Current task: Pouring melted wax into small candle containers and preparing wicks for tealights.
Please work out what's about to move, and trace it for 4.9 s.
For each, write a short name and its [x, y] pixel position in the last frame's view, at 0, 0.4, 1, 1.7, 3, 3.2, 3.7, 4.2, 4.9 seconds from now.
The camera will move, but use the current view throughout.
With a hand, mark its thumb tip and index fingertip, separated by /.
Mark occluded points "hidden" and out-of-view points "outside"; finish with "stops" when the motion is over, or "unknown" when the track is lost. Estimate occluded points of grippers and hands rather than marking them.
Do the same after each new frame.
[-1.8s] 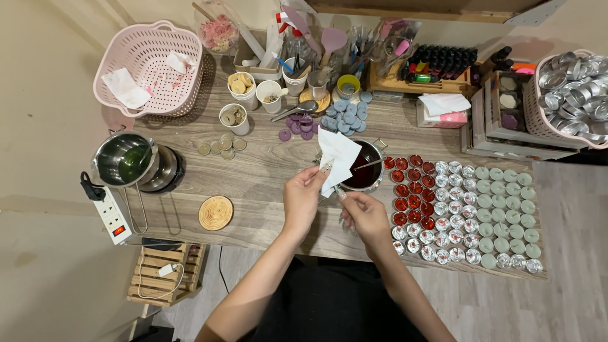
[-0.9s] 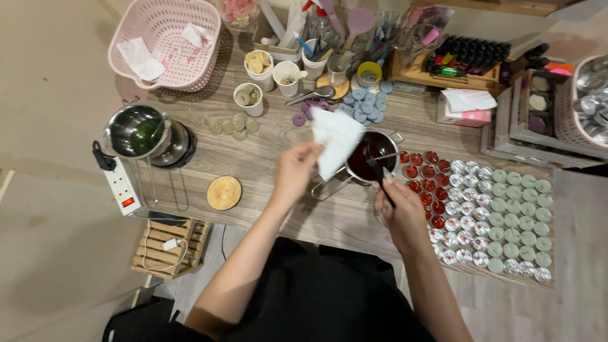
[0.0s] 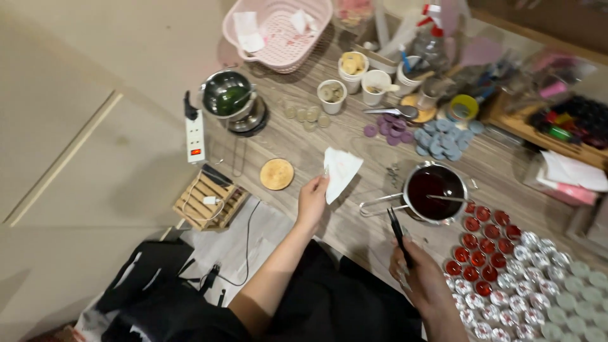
white tissue with red stains: [340, 171] [321, 174] stops
black tweezers: [399, 236] [337, 207] [340, 172] [330, 186] stops
steel pot of green wax: [228, 95] [228, 95] [231, 91] [237, 94] [239, 95] [237, 95] [237, 94] [240, 82] [283, 103]
long metal spoon: [242, 99] [242, 99] [242, 99] [252, 96] [276, 104] [275, 104] [271, 106] [271, 107] [311, 138]
left hand: [326, 176]/[332, 174] [293, 162]/[280, 148] [235, 135]/[244, 141] [243, 136]/[250, 146] [244, 138]/[251, 148] [243, 137]/[251, 146] [240, 131]/[244, 142] [233, 128]/[234, 139] [268, 148]/[265, 158]
right hand: [408, 238]/[396, 246] [345, 215]/[334, 219] [339, 181]/[351, 186] [245, 90]/[242, 76] [271, 95]/[282, 91] [270, 95]/[280, 92] [271, 98]/[279, 99] [270, 106]/[277, 105] [310, 147]/[319, 139]

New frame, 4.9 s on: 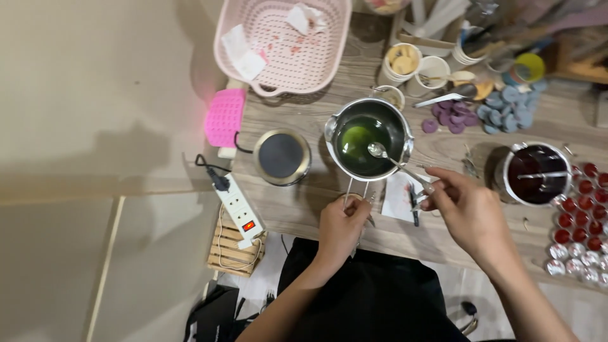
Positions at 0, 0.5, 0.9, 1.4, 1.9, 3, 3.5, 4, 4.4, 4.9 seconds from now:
steel pot of green wax: [368, 140] [391, 148] [396, 151] [402, 152] [398, 153] [370, 151] [345, 144] [343, 145] [349, 147] [336, 146]
long metal spoon: [399, 166] [438, 180] [467, 182] [482, 185] [490, 187] [485, 202] [439, 205] [434, 207] [448, 210] [448, 210]
left hand: [369, 203]/[369, 216] [387, 212]/[385, 224] [389, 213]/[388, 227] [395, 212]/[392, 227] [391, 213]/[387, 227] [366, 210]/[363, 223] [345, 209]/[349, 220] [345, 208]/[346, 224] [351, 210]/[350, 224] [342, 210]/[343, 225]
right hand: [432, 189]/[432, 172] [452, 211]/[463, 188] [458, 220]/[465, 196] [467, 219]/[480, 204] [471, 211]/[486, 201] [479, 225]/[497, 218] [415, 225]/[414, 212] [399, 241]/[396, 221] [394, 246]/[388, 223] [372, 211]/[386, 188]

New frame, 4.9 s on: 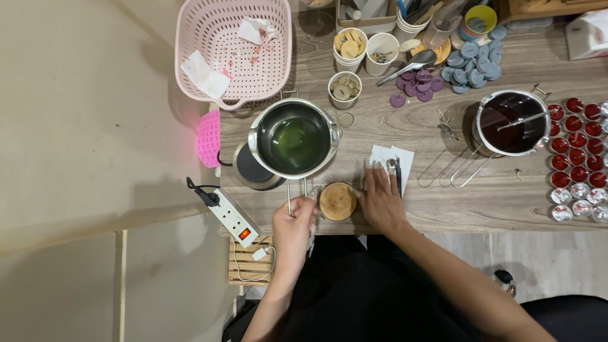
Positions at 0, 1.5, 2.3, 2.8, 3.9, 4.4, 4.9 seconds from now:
steel pot of green wax: [294, 138] [233, 148] [124, 242] [96, 240] [119, 222] [124, 218] [126, 219]
steel pot of dark red wax: [512, 123] [490, 125] [301, 134] [226, 144] [218, 140] stops
metal spoon: [523, 121] [523, 121] [523, 121] [523, 121] [234, 114] [242, 115] [238, 108]
left hand: [313, 198]/[316, 212] [270, 206]/[278, 222] [179, 277]/[195, 290] [149, 286]/[160, 299] [162, 271]/[171, 285] [164, 266]/[173, 281] [166, 266]/[175, 279]
right hand: [359, 194]/[369, 168] [464, 172]/[465, 176] [337, 185]/[343, 193] [269, 183]/[273, 190] [216, 101]/[215, 91] [226, 102]/[227, 94] [231, 115]/[235, 107]

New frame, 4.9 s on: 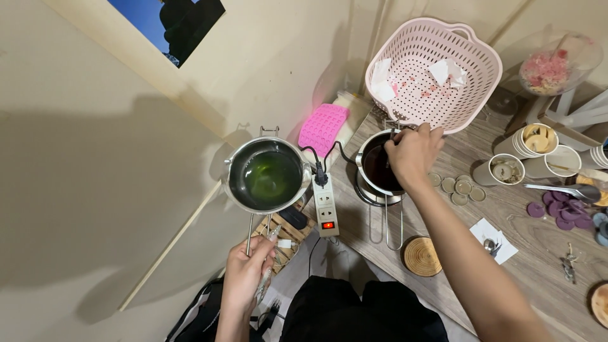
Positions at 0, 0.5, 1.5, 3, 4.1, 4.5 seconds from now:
steel pot of green wax: [266, 175] [278, 174] [307, 173] [318, 161] [338, 173] [348, 178]
long metal spoon: [487, 250] [487, 250] [487, 250] [487, 250] [487, 250] [480, 268]
metal spoon: [392, 141] [400, 150] [414, 179] [404, 191] [454, 258] [451, 261]
left hand: [272, 238]/[272, 255] [280, 240]/[280, 256] [306, 231]/[307, 248] [308, 223]/[306, 243] [320, 237]/[316, 257] [326, 242]/[321, 262]
right hand: [390, 144]/[397, 140] [406, 156]/[411, 151] [438, 191]/[438, 190] [433, 219]/[422, 218] [443, 289]/[456, 278] [454, 278]/[467, 283]

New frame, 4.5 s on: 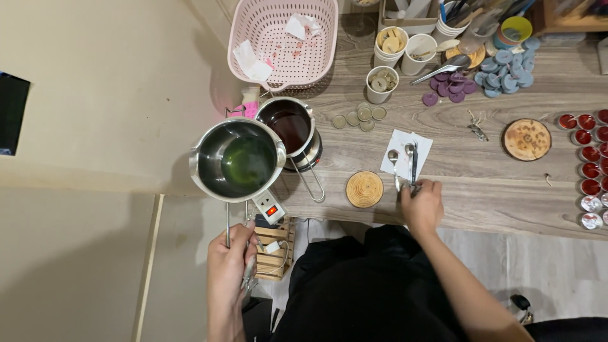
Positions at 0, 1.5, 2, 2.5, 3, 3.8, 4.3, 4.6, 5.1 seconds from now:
steel pot of green wax: [237, 160] [283, 158] [285, 154] [293, 155] [419, 137] [557, 136] [565, 130] stops
long metal spoon: [410, 167] [423, 157] [417, 154] [435, 161] [568, 205] outside [591, 178] [549, 148] [559, 133]
folded white tissue: [251, 61] [251, 61] [251, 61] [251, 61] [251, 61] [251, 61] [251, 61] [255, 52] [255, 76]
left hand: [249, 224]/[253, 243] [282, 224]/[284, 243] [282, 222]/[284, 241] [282, 221]/[287, 242] [397, 199]/[389, 218] [531, 183]/[524, 194] [487, 183]/[470, 169] [269, 72]/[257, 66] [247, 63]/[225, 60]
right hand: [404, 187]/[418, 184] [436, 166]/[437, 167] [411, 155]/[416, 158] [471, 155]/[454, 157] [604, 224]/[585, 216] outside outside [595, 140]/[574, 140] [571, 143]/[551, 143]

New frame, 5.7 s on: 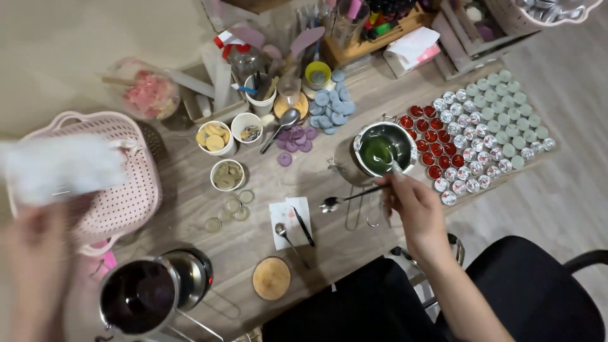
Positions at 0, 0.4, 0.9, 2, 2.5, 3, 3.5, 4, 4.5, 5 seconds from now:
long metal spoon: [356, 196] [407, 226] [484, 240] [436, 247] [297, 275] [314, 262] [354, 245] [360, 259] [348, 290] [341, 260]
folded white tissue: [65, 168] [382, 174] [458, 216] [427, 206] outside [275, 274] [316, 235] [303, 243] [294, 257] [342, 262]
left hand: [65, 196]/[81, 196] [379, 207]/[377, 212] [493, 221]/[487, 215] [446, 234]/[436, 222] outside outside/[271, 307] [311, 293]/[324, 265] [339, 281]/[331, 262] [307, 293]/[308, 283] [348, 292]/[342, 273]
right hand: [400, 176]/[379, 185] [433, 193]/[412, 204] [509, 199]/[495, 209] [455, 201]/[441, 200] [315, 245]/[310, 251] [350, 237]/[341, 239] [396, 223]/[384, 224] [398, 251]/[390, 258] [391, 298]/[385, 301] [386, 283]/[377, 289]

